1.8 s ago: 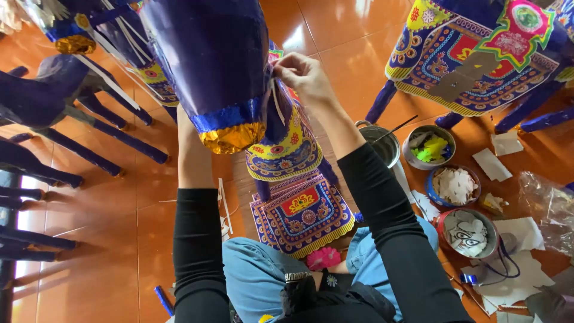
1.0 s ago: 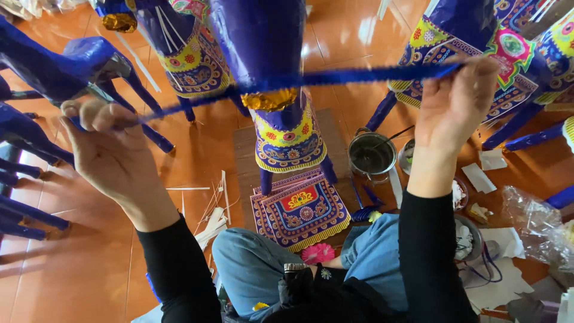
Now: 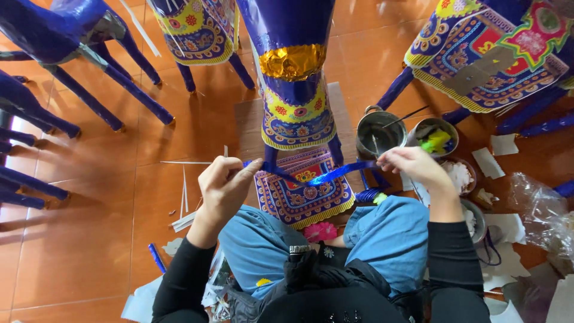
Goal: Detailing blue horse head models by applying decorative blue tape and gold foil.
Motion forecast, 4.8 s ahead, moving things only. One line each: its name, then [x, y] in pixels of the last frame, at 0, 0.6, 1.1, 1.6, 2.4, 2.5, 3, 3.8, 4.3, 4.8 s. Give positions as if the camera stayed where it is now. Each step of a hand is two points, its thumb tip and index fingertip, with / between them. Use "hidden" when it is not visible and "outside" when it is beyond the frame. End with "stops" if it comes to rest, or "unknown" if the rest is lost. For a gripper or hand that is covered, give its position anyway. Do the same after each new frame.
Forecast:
blue foil tape strip: [312, 181] [272, 176] [281, 161] [304, 174] [304, 165] [304, 165] [310, 163] [344, 117] [326, 56] [345, 50]
left hand: [252, 161]/[254, 166] [238, 160]/[247, 163] [252, 183]/[240, 150] [301, 178]/[306, 166] [305, 170]/[305, 166] [304, 168]/[304, 164] [304, 165]/[304, 162] [264, 136]/[273, 126] [297, 92]/[322, 58] [302, 75]/[327, 40]
right hand: [390, 154]/[381, 155] [281, 197]/[271, 178] [301, 182]/[291, 169] [316, 181]/[304, 169] [306, 167]/[304, 160] [307, 166]/[305, 161] [305, 163]/[302, 162] [342, 111]/[346, 106] [336, 51]/[332, 41] [350, 57]/[343, 41]

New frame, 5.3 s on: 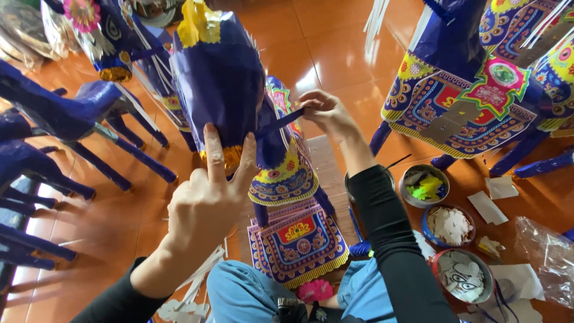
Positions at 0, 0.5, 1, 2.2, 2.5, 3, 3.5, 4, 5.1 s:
blue foil tape strip: [280, 123] [265, 121] [267, 122] [277, 128] [277, 130] [274, 130] [269, 122] [281, 131] [265, 121]
left hand: [260, 166]/[250, 136] [231, 160]/[253, 132] [246, 156]/[251, 131] [246, 158]/[249, 132] [249, 161]/[252, 132] [233, 160]/[249, 132] [237, 161]/[249, 134] [227, 163]/[249, 134] [217, 166]/[251, 134]
right hand: [302, 114]/[300, 102] [273, 106]/[278, 95] [282, 113]/[275, 104] [330, 167]/[329, 164] [293, 135]/[283, 117] [292, 133]/[288, 129] [281, 113]/[282, 112] [312, 125]/[312, 124] [272, 108]/[277, 105]

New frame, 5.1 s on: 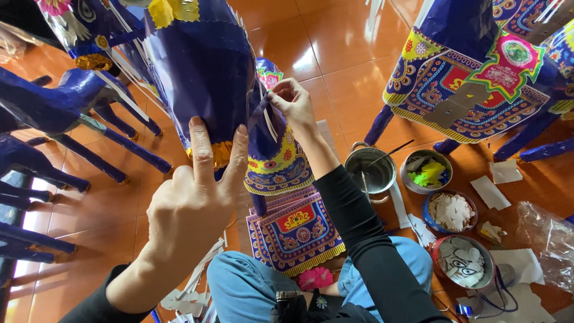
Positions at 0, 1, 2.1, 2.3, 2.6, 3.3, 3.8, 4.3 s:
blue foil tape strip: hidden hidden [211, 278] [224, 241] [222, 219] [200, 237] [119, 168] [169, 127]
left hand: [204, 167]/[241, 129] [219, 162]/[234, 128] [209, 216]/[216, 206] [224, 224]/[228, 213] [231, 226]/[221, 206] [219, 246]/[217, 231] [147, 161]/[159, 160] [206, 104]/[207, 107]
right hand: [267, 95]/[271, 91] [282, 108]/[268, 95] [329, 171]/[326, 160] [331, 195]/[338, 182] [331, 194]/[334, 191] [215, 213]/[215, 215] [122, 154]/[136, 162] [144, 133]/[144, 148]

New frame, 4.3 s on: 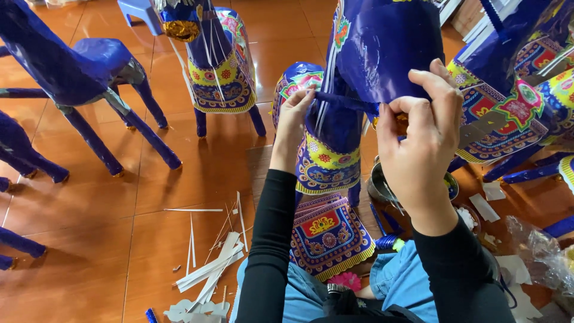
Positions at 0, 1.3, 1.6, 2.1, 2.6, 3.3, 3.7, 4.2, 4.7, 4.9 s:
blue foil tape strip: [345, 101] [344, 102] [341, 120] [341, 120] [341, 120] [331, 131] [337, 134] [347, 138] [327, 107] [331, 94]
left hand: [312, 93]/[312, 96] [322, 94]/[322, 94] [318, 106]/[319, 100] [298, 154]/[298, 143] [314, 170]/[313, 159] [324, 164]/[320, 159] [337, 166]/[331, 165] [348, 168]/[343, 167] [310, 111]/[309, 105] [323, 95]/[322, 89]
right hand: [386, 95]/[395, 108] [457, 100]/[457, 89] [513, 130]/[508, 120] [426, 144]/[420, 140] [373, 190]/[374, 186] [367, 197]/[351, 180] [344, 193]/[337, 174] [342, 175]/[344, 176] [414, 109]/[400, 107] [411, 90]/[387, 89]

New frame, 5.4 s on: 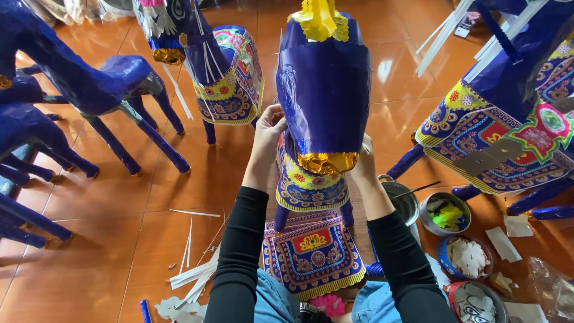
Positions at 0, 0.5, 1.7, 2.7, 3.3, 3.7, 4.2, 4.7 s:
left hand: [294, 114]/[289, 107] [279, 124]/[282, 115] [246, 165]/[257, 159] outside outside [195, 283]/[198, 276] [280, 272]/[281, 262] [290, 253]/[292, 249]
right hand: [352, 128]/[333, 130] [360, 124]/[336, 121] [367, 183]/[355, 175] [362, 271]/[359, 269] [356, 270]/[355, 268] [380, 266]/[374, 260] [473, 305]/[482, 304] [391, 258]/[386, 259]

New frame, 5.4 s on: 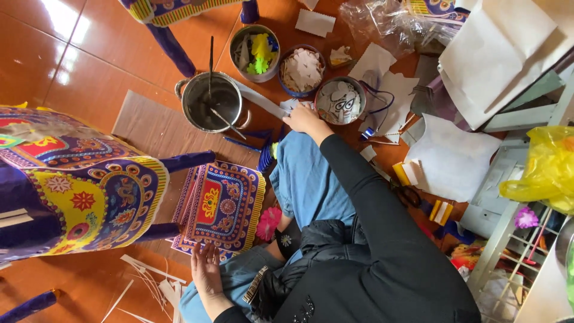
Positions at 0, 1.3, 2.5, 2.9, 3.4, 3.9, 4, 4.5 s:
small roll of blue foil tape: [367, 134] [367, 134] [205, 256] [188, 268] [199, 257] [224, 252] [221, 253] [241, 227]
thin purple paper offcut: [382, 99] [376, 79] hidden hidden hidden [321, 227] stops
left hand: [197, 252]/[198, 243] [176, 275]/[180, 275] outside outside outside outside outside [159, 286]/[156, 280]
right hand: [283, 117]/[291, 113] [385, 81]/[379, 72] [187, 289]/[171, 285] [169, 321]/outside outside [129, 313]/[124, 315] [133, 309]/[128, 312] [139, 296]/[131, 297]

